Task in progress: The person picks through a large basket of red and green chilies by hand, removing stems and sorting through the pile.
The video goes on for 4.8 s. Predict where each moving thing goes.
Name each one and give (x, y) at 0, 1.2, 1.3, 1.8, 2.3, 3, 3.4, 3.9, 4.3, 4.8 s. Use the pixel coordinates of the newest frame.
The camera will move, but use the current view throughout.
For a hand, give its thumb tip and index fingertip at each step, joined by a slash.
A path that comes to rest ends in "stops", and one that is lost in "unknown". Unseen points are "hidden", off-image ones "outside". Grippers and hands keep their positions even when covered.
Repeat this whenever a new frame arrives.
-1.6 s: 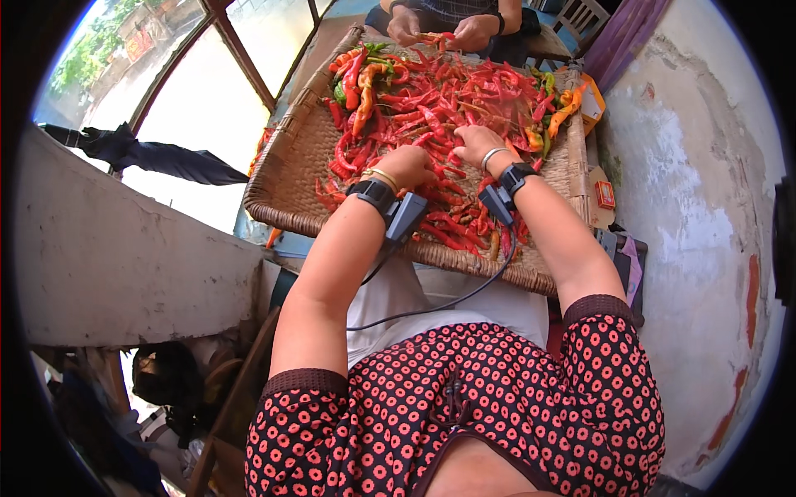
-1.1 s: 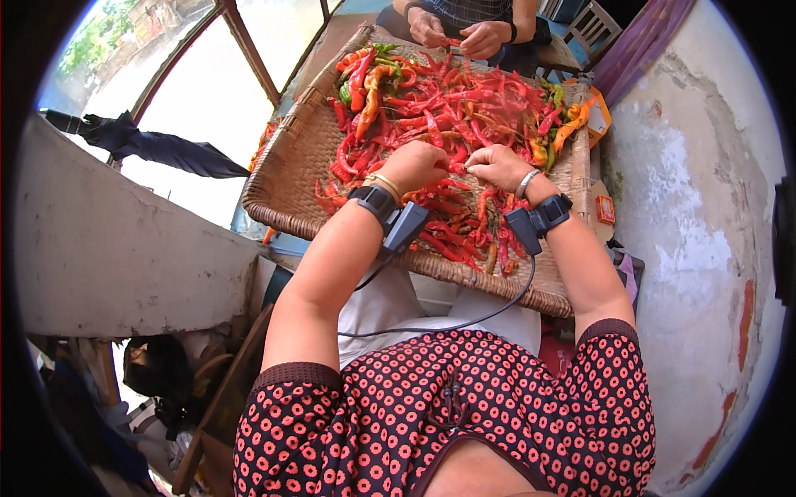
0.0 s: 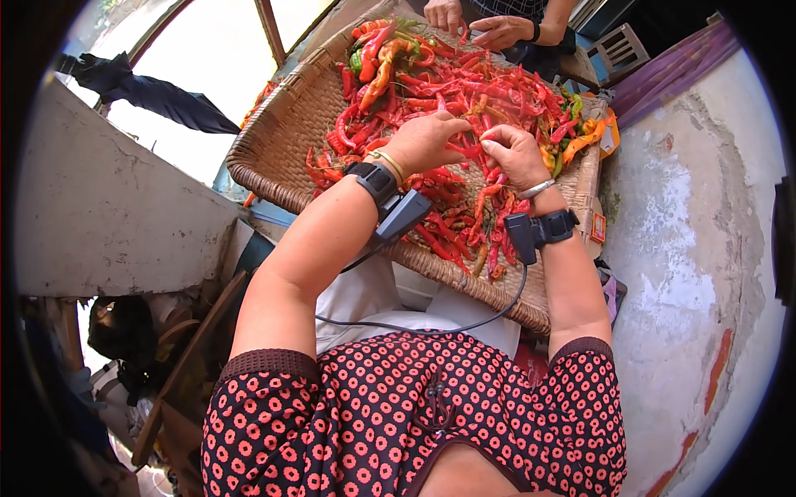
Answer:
left hand: (466, 149)/(462, 137) (422, 151)/(420, 146) (416, 154)/(414, 148) (422, 168)/(422, 160) (434, 160)/(436, 153) (439, 184)/(434, 170) (434, 170)/(422, 160) (438, 187)/(432, 175) (461, 162)/(472, 156) (453, 178)/(447, 180)
right hand: (485, 144)/(483, 143) (483, 179)/(490, 182) (493, 154)/(493, 150) (463, 171)/(465, 145) (495, 159)/(495, 157) (462, 174)/(472, 162) (479, 159)/(479, 151) (486, 224)/(480, 203) (470, 158)/(469, 157) (466, 173)/(463, 165)

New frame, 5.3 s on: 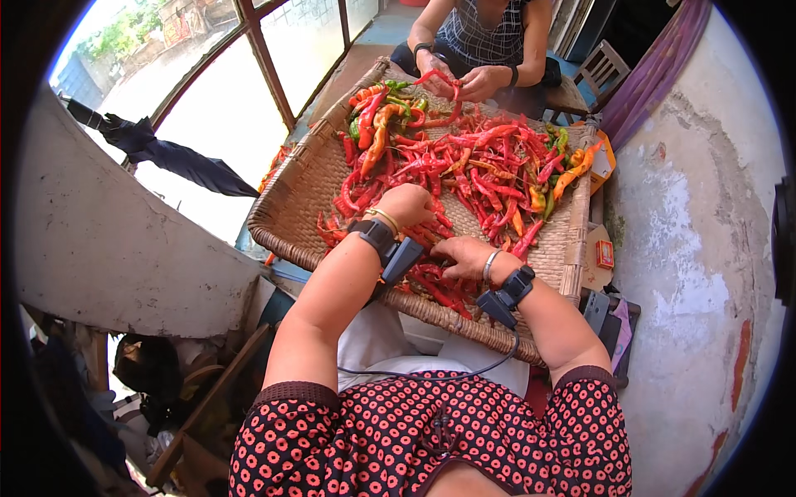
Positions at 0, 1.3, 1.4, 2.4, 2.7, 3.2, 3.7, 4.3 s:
left hand: (430, 216)/(424, 206) (443, 210)/(438, 212) (441, 208)/(435, 211) (455, 230)/(446, 241) (438, 175)/(441, 175) (418, 201)/(425, 182) (441, 220)/(447, 215) (451, 239)/(451, 234)
right hand: (445, 275)/(436, 254) (474, 206)/(467, 186) (474, 207)/(467, 186) (467, 216)/(460, 213) (454, 241)/(451, 234) (435, 279)/(424, 259) (461, 245)/(459, 240) (463, 230)/(464, 237)

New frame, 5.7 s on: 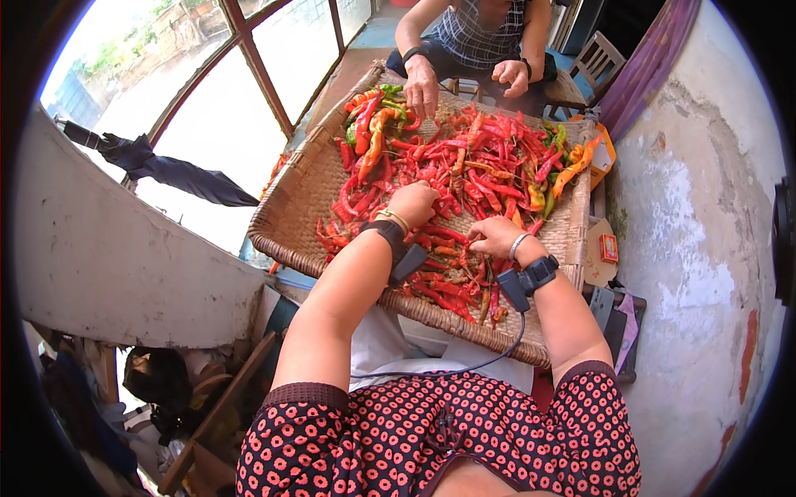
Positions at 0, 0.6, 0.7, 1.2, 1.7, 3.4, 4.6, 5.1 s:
left hand: (431, 213)/(436, 200) (441, 180)/(444, 170) (430, 167)/(431, 138) (433, 213)/(433, 204) (441, 256)/(447, 248) (469, 214)/(464, 218) (462, 199)/(462, 202) (431, 196)/(425, 172)
right hand: (472, 250)/(470, 240) (470, 248)/(468, 236) (466, 252)/(464, 238) (462, 252)/(466, 243) (471, 226)/(471, 215) (483, 194)/(478, 191) (468, 214)/(465, 203) (485, 211)/(492, 183)

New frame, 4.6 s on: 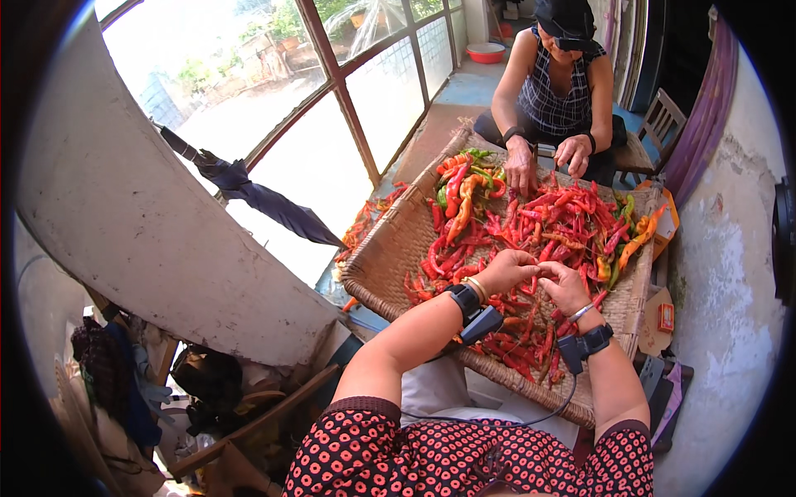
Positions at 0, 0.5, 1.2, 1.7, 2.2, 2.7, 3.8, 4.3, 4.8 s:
orange-red chili: hidden hidden (529, 286) (533, 268) (539, 247) hidden hidden hidden hidden
small orange-brown chili: hidden hidden hidden hidden hidden hidden (519, 287) (535, 288) hidden
left hand: (537, 267)/(537, 270) (509, 262)/(506, 238) (519, 290)/(523, 278) (525, 268)/(522, 272) (528, 273)/(533, 258) (501, 211)/(504, 218) (505, 283)/(515, 275) (522, 280)/(530, 273) (526, 265)/(529, 258)
right hand: (541, 281)/(539, 271) (556, 279)/(565, 253) (538, 293)/(535, 283) (546, 264)/(550, 257) (560, 299)/(551, 293) (562, 294)/(562, 287) (550, 295)/(548, 280) (555, 288)/(549, 275) (547, 280)/(542, 277)

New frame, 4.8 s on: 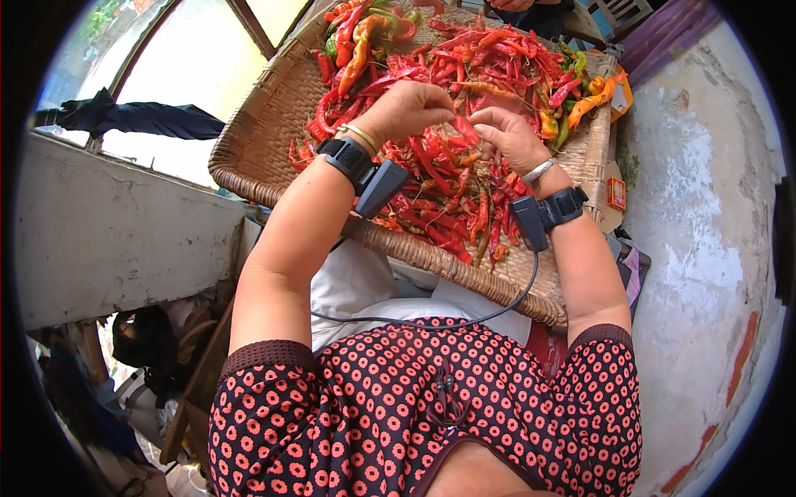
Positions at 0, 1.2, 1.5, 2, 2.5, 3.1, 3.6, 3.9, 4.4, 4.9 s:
smooth orange chili: hidden hidden hidden hidden hidden (517, 129) (509, 123) (479, 160) (385, 51) (331, 75)
left hand: (444, 113)/(447, 105) (418, 84)/(417, 73) (428, 108)/(429, 97) (459, 158)/(464, 146) (415, 78)/(410, 70) (441, 143)/(444, 137) (439, 113)/(448, 89) (459, 160)/(474, 138) (368, 70)/(350, 71) (434, 121)/(443, 106)
right hand: (474, 131)/(468, 128) (483, 136)/(480, 129) (471, 165)/(468, 145) (470, 160)/(472, 160) (498, 135)/(498, 130) (520, 144)/(532, 135) (516, 146)/(529, 150) (497, 163)/(506, 170) (530, 142)/(545, 140) (514, 149)/(513, 137)

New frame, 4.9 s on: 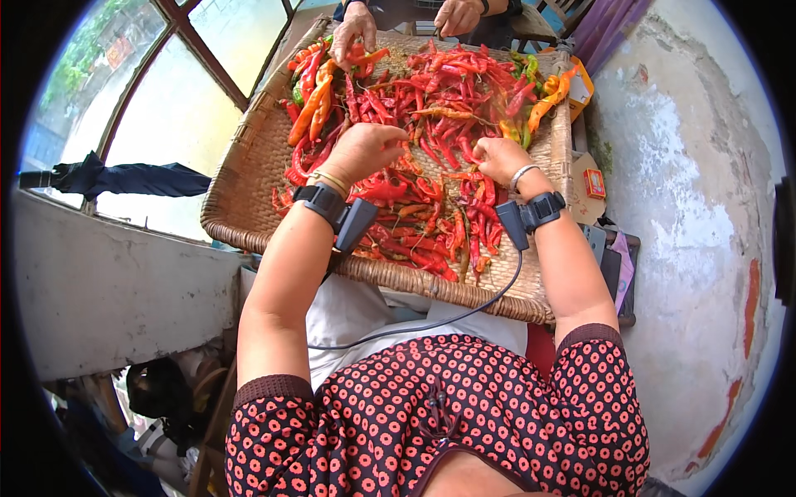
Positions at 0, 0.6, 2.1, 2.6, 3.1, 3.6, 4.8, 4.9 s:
left hand: (400, 153)/(407, 137) (346, 110)/(336, 106) (321, 89)/(285, 75) (411, 140)/(412, 136) (467, 157)/(448, 146) (396, 87)/(397, 80) (435, 158)/(442, 148) (438, 162)/(441, 151)
right hand: (481, 164)/(479, 153) (486, 148)/(491, 138) (487, 143)/(488, 142) (485, 160)/(483, 158) (460, 135)/(457, 131) (454, 148)/(453, 142) (442, 165)/(435, 163) (442, 167)/(436, 164)

